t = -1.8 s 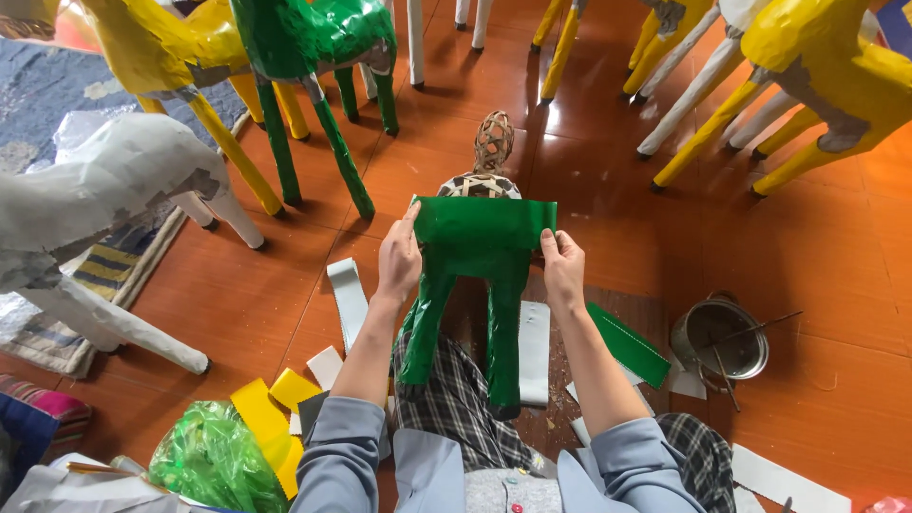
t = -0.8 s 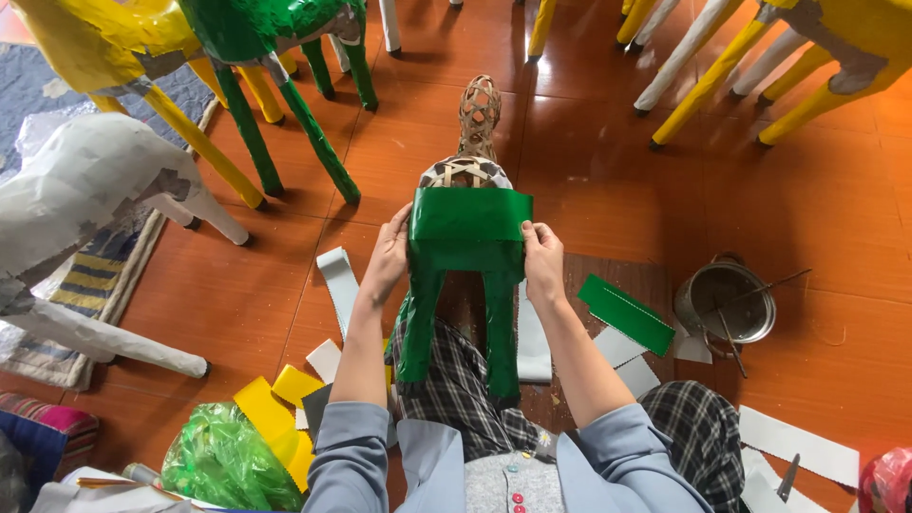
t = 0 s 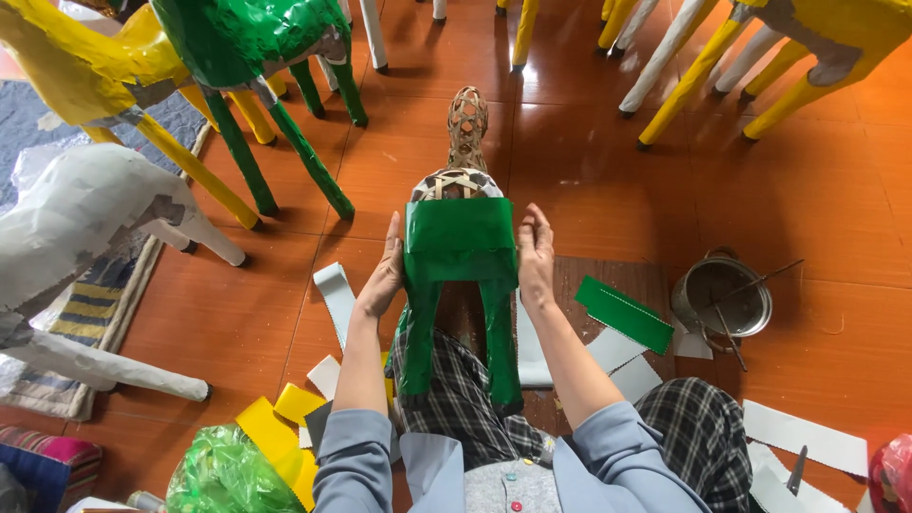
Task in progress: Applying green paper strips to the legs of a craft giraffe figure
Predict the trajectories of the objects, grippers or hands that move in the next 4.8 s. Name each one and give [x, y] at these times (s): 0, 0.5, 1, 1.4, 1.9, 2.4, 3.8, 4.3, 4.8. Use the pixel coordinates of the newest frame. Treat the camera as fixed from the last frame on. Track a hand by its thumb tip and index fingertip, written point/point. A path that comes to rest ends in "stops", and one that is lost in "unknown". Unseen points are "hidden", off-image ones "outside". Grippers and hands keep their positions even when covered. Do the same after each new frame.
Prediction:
partly papered green bamboo giraffe figure: [459, 245] [454, 241] [452, 242] [452, 241] [452, 243] [458, 241] [451, 240] [439, 241] [442, 244]
glossy green paper strip: [459, 225] [450, 223] [448, 224] [448, 222] [449, 224] [458, 223] [447, 226] [433, 225] [439, 226]
left hand: [397, 239]/[394, 216] [387, 235]/[390, 219] [506, 321]/[462, 296] [514, 327]/[490, 296] [515, 328]/[486, 293] [401, 281]/[401, 263] [384, 241]/[395, 222] [504, 329]/[474, 302] [509, 335]/[494, 310]
right hand: [523, 229]/[525, 209] [521, 225]/[506, 203] [514, 248]/[512, 244] [500, 237]/[500, 243] [518, 237]/[511, 217] [534, 234]/[535, 205] [540, 232]/[512, 210] [493, 249]/[494, 249] [499, 244]/[509, 233]

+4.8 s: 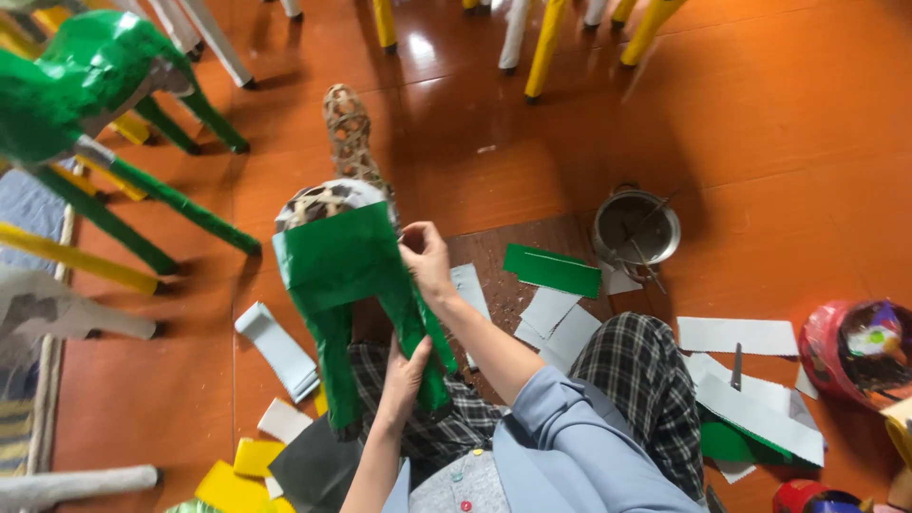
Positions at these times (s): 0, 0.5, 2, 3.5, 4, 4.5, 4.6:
partly papered green bamboo giraffe figure: [346, 259] [345, 258] [335, 239] stops
glossy green paper strip: [338, 242] [336, 241] [320, 228] stops
green paper strip with white back: [469, 302] [469, 302] [469, 302] [487, 327] [475, 319] stops
thin glue brush stick: [646, 262] [646, 262] [646, 262] [625, 257] [609, 256] [567, 255] [538, 265]
left hand: [428, 337]/[412, 314] [419, 328]/[373, 311] [384, 363]/[361, 347] [490, 356]/[488, 345] [476, 342]/[481, 338] [493, 351]/[480, 333] [491, 354]/[480, 333]
right hand: [395, 247]/[401, 234] [404, 242]/[393, 218] [424, 287]/[422, 277] [636, 274]/[632, 274] [616, 276]/[603, 275] [577, 283]/[569, 276] [561, 294]/[552, 289]

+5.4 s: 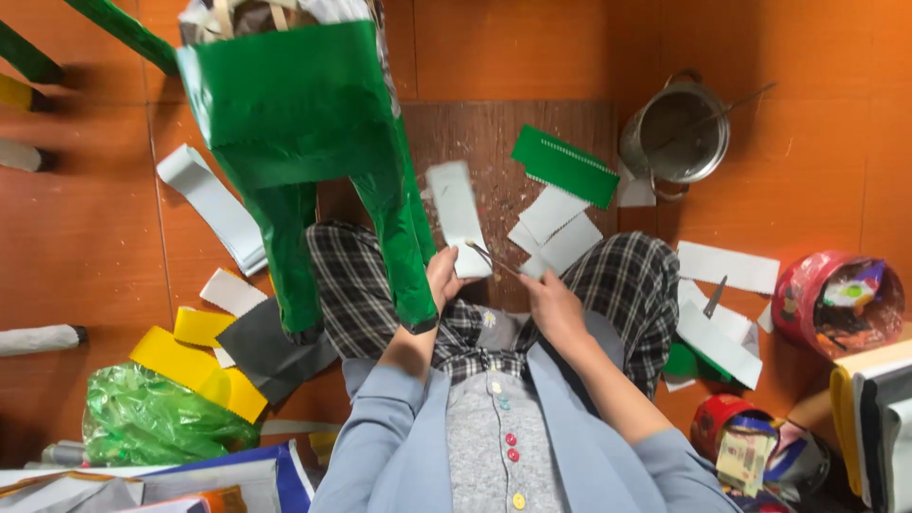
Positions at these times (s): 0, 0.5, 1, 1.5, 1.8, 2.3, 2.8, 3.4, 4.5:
green paper strip with white back: [459, 218] [464, 214] [468, 226] [471, 226] [473, 227] [475, 230] [478, 228] [517, 256] [220, 0]
thin glue brush stick: [499, 265] [484, 233] [470, 203] [473, 192] [496, 210] [492, 201] [671, 151] [673, 161] [673, 161]
left hand: [458, 243]/[457, 242] [458, 243]/[459, 241] [461, 251]/[461, 249] [461, 250]/[460, 248] [462, 251]/[459, 250] [465, 251]/[463, 249] [465, 249]/[467, 246] [511, 281]/[493, 238] [77, 41]/outside
right hand: [528, 287]/[525, 276] [532, 331]/[525, 316] [501, 245]/[486, 217] [504, 237]/[490, 212] [525, 250]/[512, 223] [527, 243]/[517, 216] [691, 199]/[685, 182] [529, 258]/[514, 249] outside

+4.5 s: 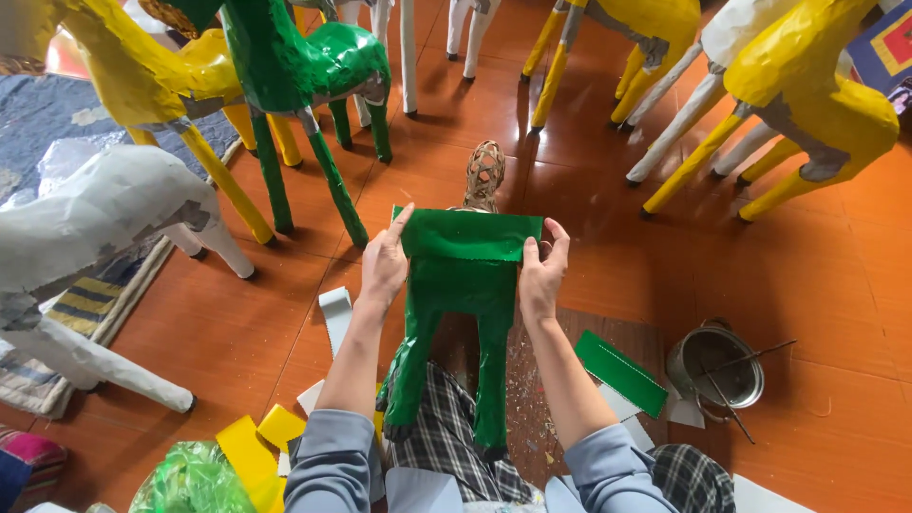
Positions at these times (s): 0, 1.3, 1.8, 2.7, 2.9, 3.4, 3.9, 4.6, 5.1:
partly papered green bamboo giraffe figure: [463, 278] [461, 278] [463, 277] [446, 275] [446, 275] [442, 274] [446, 261] [506, 248] [495, 282]
glossy green paper strip: [462, 271] [458, 279] [463, 279] [442, 281] [443, 283] [439, 281] [443, 268] [475, 312] [466, 331]
green paper strip with white back: [467, 235] [460, 252] [461, 256] [442, 254] [442, 255] [440, 253] [449, 232] [450, 295] [445, 321]
left hand: [395, 237]/[413, 205] [409, 249]/[421, 230] [415, 256]/[425, 244] [408, 275]/[411, 268] [403, 271]/[404, 264] [400, 274]/[399, 268] [402, 266]/[400, 259] [443, 348]/[439, 338] [471, 396]/[472, 377]
right hand: [532, 240]/[547, 219] [512, 258]/[509, 244] [510, 264]/[502, 240] [503, 268]/[507, 241] [519, 258]/[522, 233] [524, 267]/[522, 243] [477, 415]/[489, 351] [575, 398]/[568, 348] [648, 376]/[657, 363]

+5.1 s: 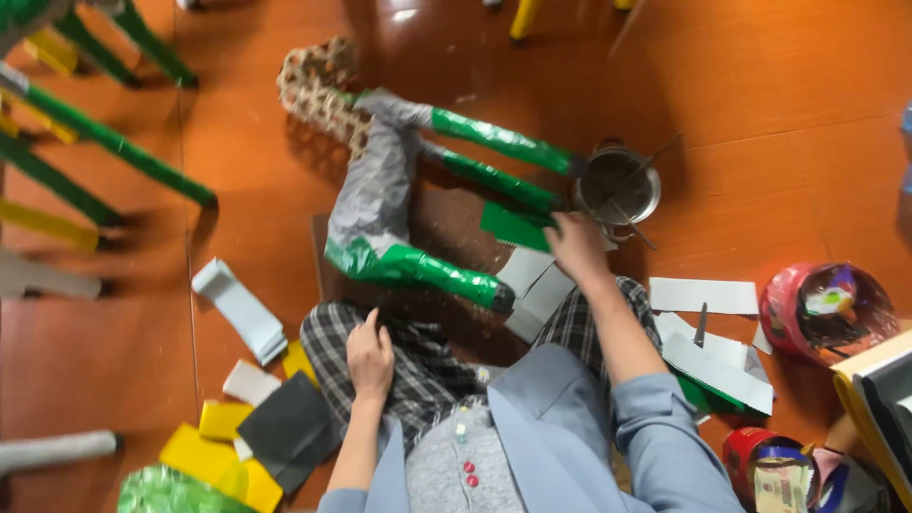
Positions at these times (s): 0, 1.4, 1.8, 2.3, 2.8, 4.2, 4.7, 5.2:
thin glue brush stick: [630, 224] [465, 232] [399, 253] [406, 259] [465, 191] [633, 228] stops
left hand: [382, 327]/[375, 309] [365, 294]/[336, 274] [368, 280]/[339, 255] [369, 277]/[343, 252] [367, 272]/[349, 249] [374, 254]/[364, 240] [319, 228]/[326, 217] [347, 271]/[337, 247]
right hand: [547, 235]/[553, 217] [505, 255]/[491, 243] [416, 255]/[410, 249] [411, 263]/[405, 258] [502, 240]/[489, 225] [445, 305]/[425, 261] [365, 292]/[350, 251] [376, 287]/[353, 254]

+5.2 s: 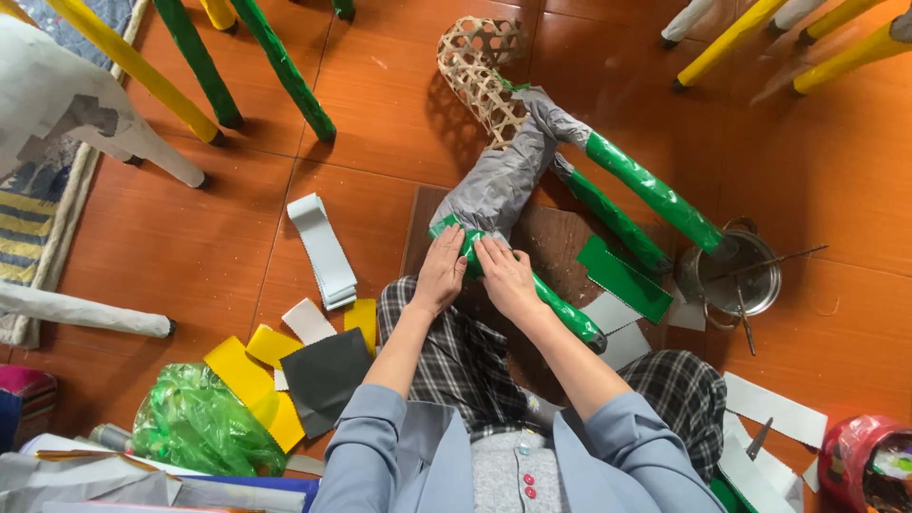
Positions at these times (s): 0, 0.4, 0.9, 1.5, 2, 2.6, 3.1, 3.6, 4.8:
partly papered green bamboo giraffe figure: [502, 182] [502, 182] [502, 182] [501, 184] [505, 182] [514, 182] [518, 183] [521, 135] [506, 192]
glossy green paper strip: [470, 247] [470, 247] [470, 247] [466, 250] hidden hidden hidden [475, 178] hidden
green paper strip with white back: [446, 225] [446, 225] [446, 225] [449, 235] [449, 232] hidden hidden [468, 141] [532, 291]
left hand: [467, 257]/[464, 229] [457, 245]/[468, 228] [415, 253]/[421, 227] [438, 275]/[438, 254] [481, 254]/[473, 230] [490, 231]/[471, 221] [508, 234]/[476, 196] [527, 274]/[507, 264] [528, 239]/[523, 216]
right hand: [484, 282]/[477, 242] [481, 279]/[468, 240] [483, 280]/[469, 238] [503, 289]/[508, 228] [552, 348]/[559, 295] [566, 349]/[573, 297] [572, 349]/[580, 294] [588, 280]/[598, 230] [546, 284]/[548, 253]

